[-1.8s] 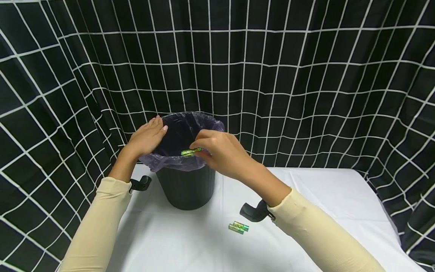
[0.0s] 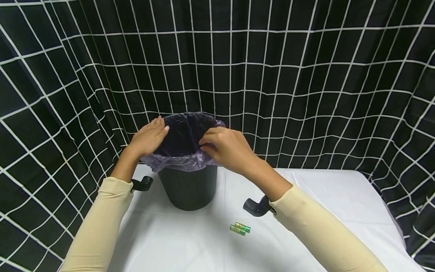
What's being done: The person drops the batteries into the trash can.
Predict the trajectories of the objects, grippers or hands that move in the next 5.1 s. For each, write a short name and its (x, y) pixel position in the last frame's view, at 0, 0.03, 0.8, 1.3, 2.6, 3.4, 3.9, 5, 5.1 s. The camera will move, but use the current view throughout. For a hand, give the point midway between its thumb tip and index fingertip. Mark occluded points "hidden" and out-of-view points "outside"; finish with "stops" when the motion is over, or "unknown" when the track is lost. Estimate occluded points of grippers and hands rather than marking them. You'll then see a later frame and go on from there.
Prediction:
right hand: (213, 145) (214, 146) (228, 165) (237, 183) (251, 218) (254, 217) (255, 218) (253, 221) (253, 221)

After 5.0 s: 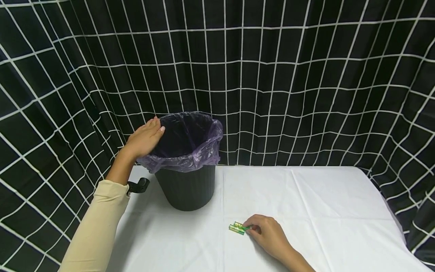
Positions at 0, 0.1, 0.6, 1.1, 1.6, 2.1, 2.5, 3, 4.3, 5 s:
green and gold battery: (241, 226) (241, 226) (248, 228) (249, 230) (249, 227) (250, 223) (250, 220) (252, 216) (238, 195) (222, 180)
right hand: (252, 220) (252, 220) (256, 221) (257, 222) (257, 220) (258, 217) (259, 214) (262, 210) (249, 191) (236, 176)

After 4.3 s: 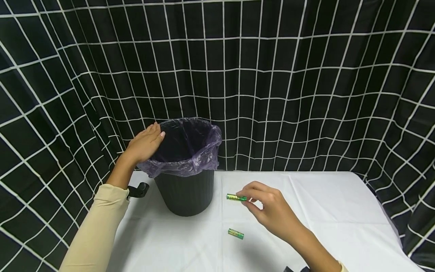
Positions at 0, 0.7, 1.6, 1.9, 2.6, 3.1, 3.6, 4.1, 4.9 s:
green and gold battery: (237, 198) (221, 183) (203, 156) (197, 150) (189, 145) (185, 142) hidden hidden hidden
right hand: (247, 194) (235, 180) (218, 155) (213, 150) (204, 142) (199, 139) (197, 138) (199, 142) (212, 165)

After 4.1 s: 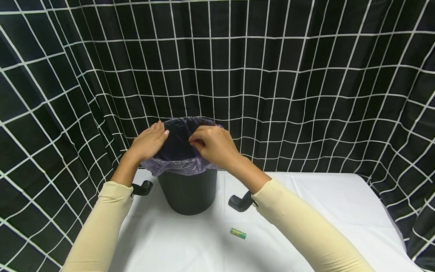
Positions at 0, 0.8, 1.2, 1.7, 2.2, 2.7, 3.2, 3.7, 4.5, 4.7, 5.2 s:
right hand: (203, 141) (216, 164) (224, 178) (232, 191) (238, 201) (245, 211) (248, 217) (248, 219) (253, 221) (253, 222) (250, 224)

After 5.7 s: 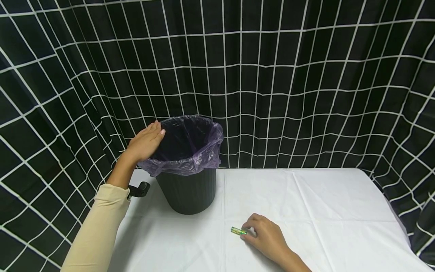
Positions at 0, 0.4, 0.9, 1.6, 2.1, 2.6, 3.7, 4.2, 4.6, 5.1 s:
green and gold battery: (239, 231) (239, 232) (241, 230) (242, 226) (241, 222) (238, 211) (225, 180) (217, 167) (208, 159) (199, 154)
right hand: (249, 224) (250, 225) (251, 222) (252, 217) (251, 213) (247, 203) (237, 174) (228, 162) (221, 154) (212, 149)

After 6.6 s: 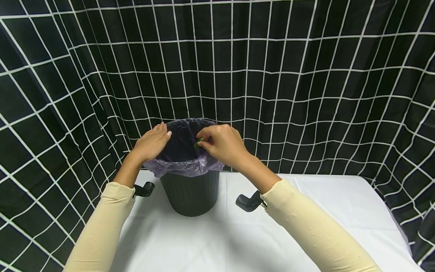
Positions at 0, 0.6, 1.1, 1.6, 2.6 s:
right hand: (210, 140) (209, 139) (209, 140) (217, 141) (231, 150)

